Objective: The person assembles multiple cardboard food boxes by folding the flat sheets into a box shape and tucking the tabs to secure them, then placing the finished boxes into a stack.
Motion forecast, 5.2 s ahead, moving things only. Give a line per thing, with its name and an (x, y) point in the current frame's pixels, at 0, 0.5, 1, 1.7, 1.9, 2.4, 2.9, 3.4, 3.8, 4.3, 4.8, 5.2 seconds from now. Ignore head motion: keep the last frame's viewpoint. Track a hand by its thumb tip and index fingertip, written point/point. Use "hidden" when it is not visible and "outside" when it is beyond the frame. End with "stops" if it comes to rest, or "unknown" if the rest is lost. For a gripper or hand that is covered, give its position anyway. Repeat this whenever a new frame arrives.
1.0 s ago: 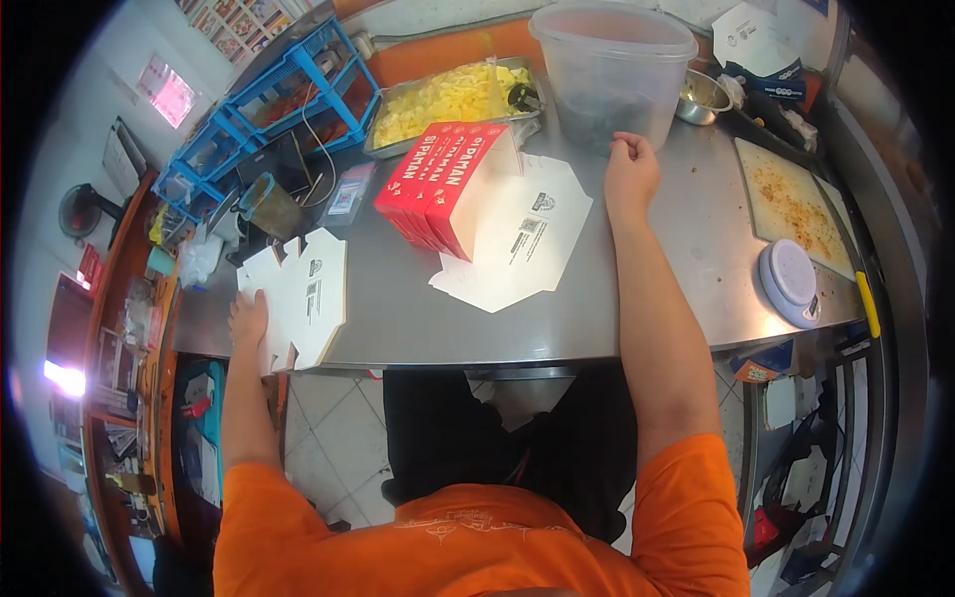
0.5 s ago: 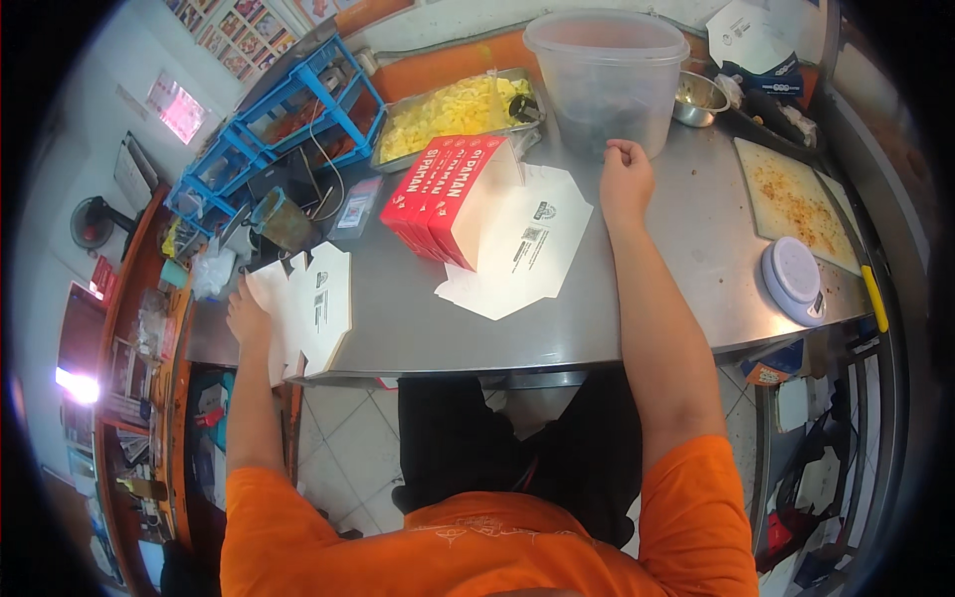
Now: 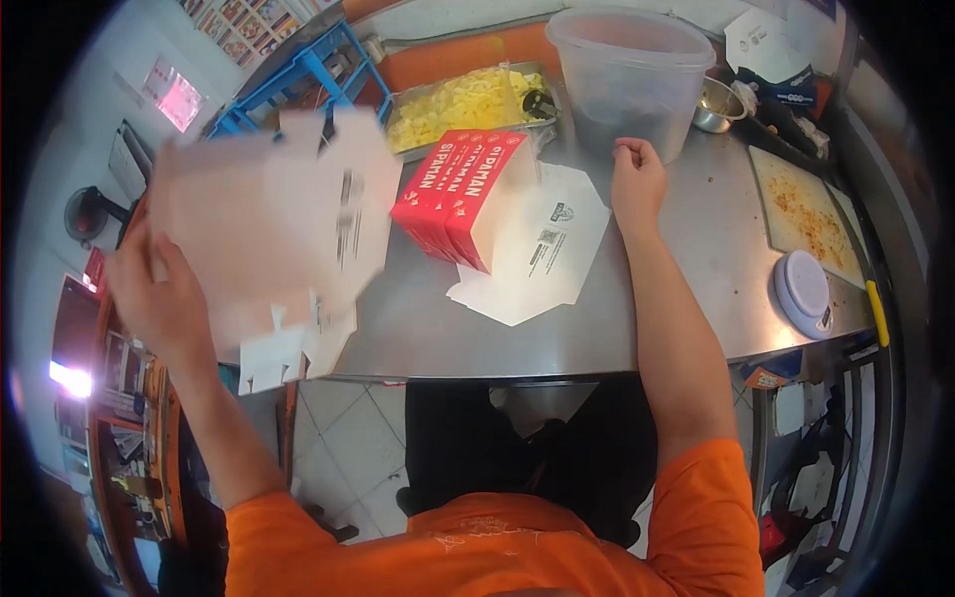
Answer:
red and white cardboard food box sheet: (276, 231) (448, 25) (492, 17) outside (601, 4) outside (547, 15) outside (554, 29) (621, 69) outside (579, 19)
left hand: (159, 237)/(146, 222) (283, 27)/(243, 22) (342, 43)/(261, 39) (451, 9)/outside (491, 36)/outside (484, 45)/outside (463, 71)/(419, 17) (467, 73)/(425, 19) (468, 51)/outside (467, 113)/(391, 7) (428, 147)/(317, 45) (472, 97)/(336, 3)
right hand: (621, 150)/(616, 145) (613, 151)/(610, 148) (594, 161)/(593, 161) (655, 4)/(571, 21) outside outside outside outside outside outside outside outside

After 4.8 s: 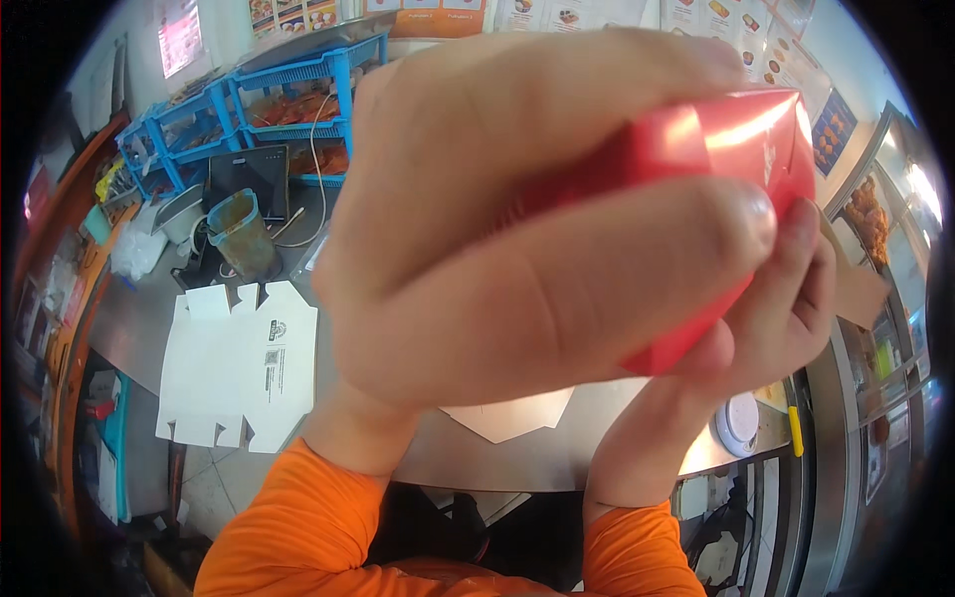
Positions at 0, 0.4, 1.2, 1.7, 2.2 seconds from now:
red and white cardboard food box sheet: (701, 157) (704, 205) (704, 182) (488, 96) (496, 114)
left hand: (630, 366)/(673, 229) (685, 332)/(739, 208) (691, 287)/(651, 157) (254, 98)/(312, 35) (310, 82)/(354, 51)
right hand: (801, 200)/(767, 204) (773, 180)/(732, 174) (709, 199)/(694, 153) (566, 246)/(563, 167) (623, 222)/(589, 148)

